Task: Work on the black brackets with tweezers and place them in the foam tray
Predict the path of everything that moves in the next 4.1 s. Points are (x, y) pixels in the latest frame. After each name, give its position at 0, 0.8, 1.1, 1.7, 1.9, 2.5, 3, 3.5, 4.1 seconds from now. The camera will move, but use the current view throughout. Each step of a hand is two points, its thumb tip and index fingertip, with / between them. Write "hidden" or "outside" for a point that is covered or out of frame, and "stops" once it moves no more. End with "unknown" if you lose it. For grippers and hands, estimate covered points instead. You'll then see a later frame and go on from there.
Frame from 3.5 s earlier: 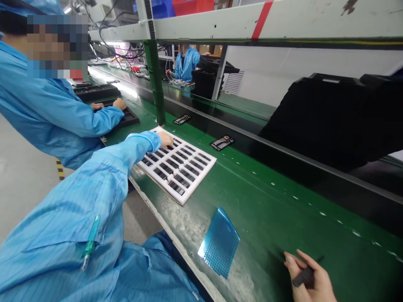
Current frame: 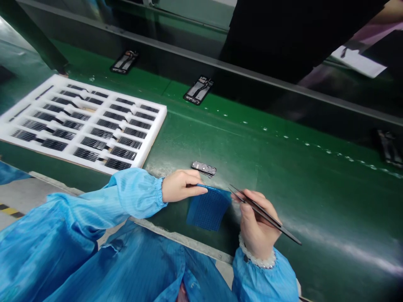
black tweezers: (266, 216) (248, 206) (247, 204) (243, 203) (250, 194) (241, 172) (241, 173) (239, 181) (239, 178)
blue sticker sheet: (208, 207) (202, 209) (199, 211) (196, 213) (194, 212) (191, 207) stops
left hand: (209, 190)/(205, 194) (210, 193)/(209, 192) (208, 193)/(206, 195) (207, 194)/(204, 196) (206, 190)/(202, 191) (203, 185)/(203, 186) stops
right hand: (239, 201)/(242, 192) (227, 197)/(227, 185) (226, 200)/(225, 193) (224, 200)/(222, 193) (233, 187)/(230, 185) (226, 167)/(225, 168) (225, 168)/(225, 169) (224, 175)/(222, 171) (223, 174)/(222, 171)

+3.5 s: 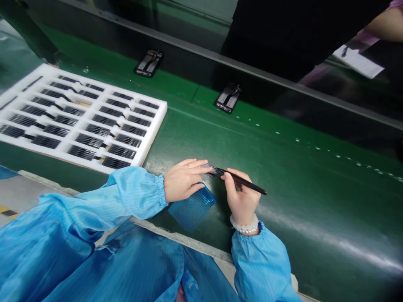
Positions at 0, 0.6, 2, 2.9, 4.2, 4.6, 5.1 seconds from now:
black tweezers: (241, 180) (240, 178) (247, 181) (264, 205) (242, 193) stops
blue sticker sheet: (192, 207) (192, 207) (198, 201) (201, 201) (193, 203) (193, 205) (193, 207)
left hand: (204, 184)/(203, 185) (203, 184)/(203, 185) (206, 182)/(203, 181) (207, 186)/(207, 187) (207, 190)/(208, 192) (206, 190)/(204, 194) (205, 190)/(198, 196)
right hand: (225, 175)/(223, 170) (225, 173)/(223, 171) (231, 176)/(234, 168) (244, 192)/(241, 173) (221, 190)/(219, 185) stops

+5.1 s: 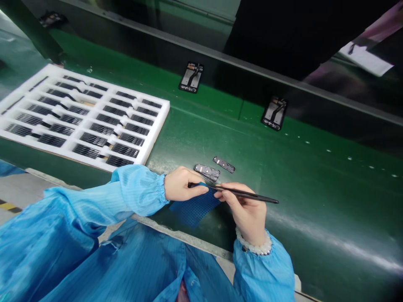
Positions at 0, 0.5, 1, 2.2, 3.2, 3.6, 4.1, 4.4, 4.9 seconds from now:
black tweezers: (244, 194) (248, 177) (246, 176) (242, 185) (245, 181) (241, 173) (235, 192) (236, 196) (258, 195)
blue sticker sheet: (195, 206) (193, 207) (193, 206) (193, 206) (193, 199) (194, 200) (200, 195) (201, 197) (200, 200)
left hand: (208, 189)/(200, 195) (207, 190)/(206, 191) (206, 188)/(206, 190) (206, 188)/(205, 190) (204, 180)/(202, 180) (205, 182)/(203, 182) (207, 180)/(205, 181) (211, 191)/(217, 172) (210, 187)/(209, 184)
right hand: (222, 191)/(221, 185) (233, 171)/(231, 171) (228, 169)/(227, 169) (225, 177)/(224, 173) (229, 174)/(230, 168) (230, 170)/(231, 163) (218, 190)/(224, 178) (218, 189)/(221, 183) (244, 187)/(242, 169)

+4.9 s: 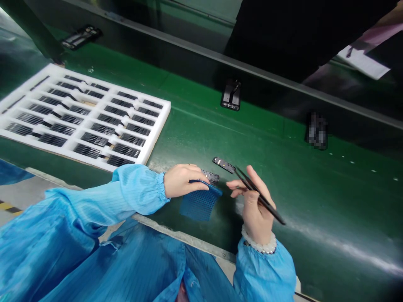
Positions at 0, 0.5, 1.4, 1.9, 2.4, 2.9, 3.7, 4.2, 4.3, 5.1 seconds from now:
black tweezers: (259, 195) (242, 193) (248, 188) (245, 180) (243, 179) (239, 188) (224, 182) (241, 176) (242, 174) (239, 194)
blue sticker sheet: (201, 200) (196, 203) (194, 202) (190, 207) (190, 207) (189, 207) (189, 204) (189, 205) (190, 205) (195, 202)
black bracket: hidden hidden hidden hidden hidden hidden (209, 175) (225, 164) stops
left hand: (210, 188)/(210, 185) (208, 188)/(207, 187) (207, 189)/(206, 190) (205, 191)/(204, 193) (205, 191)/(204, 193) (205, 190)/(203, 192) (204, 185)/(203, 184) stops
right hand: (244, 188)/(242, 170) (221, 192)/(220, 185) (226, 184)/(226, 181) (227, 176)/(227, 175) (226, 176)/(226, 175) (224, 183)/(225, 179) (213, 181)/(211, 174) (231, 171)/(234, 164) (232, 171)/(235, 162) (218, 191)/(217, 183)

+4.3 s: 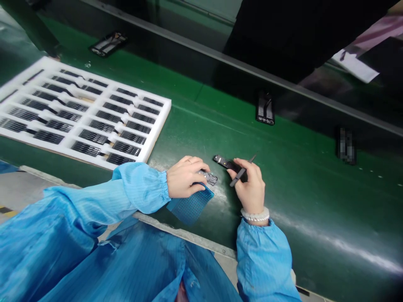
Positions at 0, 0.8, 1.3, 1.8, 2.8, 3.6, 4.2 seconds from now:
black tweezers: (242, 172) (239, 192) (238, 192) (241, 190) (240, 184) (237, 188) (232, 194)
right hand: (232, 169)/(235, 160) (218, 189)/(217, 182) (218, 189)/(216, 182) (221, 187)/(219, 182) (223, 181)/(221, 179) (222, 184)/(221, 180) (219, 187)/(217, 181)

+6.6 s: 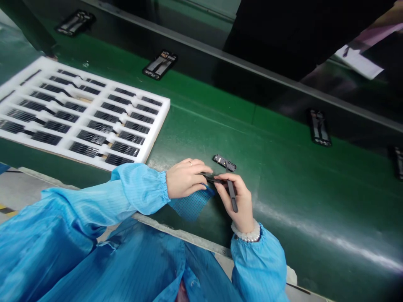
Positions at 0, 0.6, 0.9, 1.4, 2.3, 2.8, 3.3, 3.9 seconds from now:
black tweezers: (232, 191) (239, 192) (242, 194) (252, 175) (252, 194) (240, 197) stops
black bracket: (213, 177) (215, 179) (215, 181) (226, 162) stops
right hand: (216, 184)/(218, 178) (220, 185)/(224, 179) (223, 188)/(228, 182) (236, 170)/(244, 166) (235, 190)/(232, 180) (218, 193)/(216, 185) stops

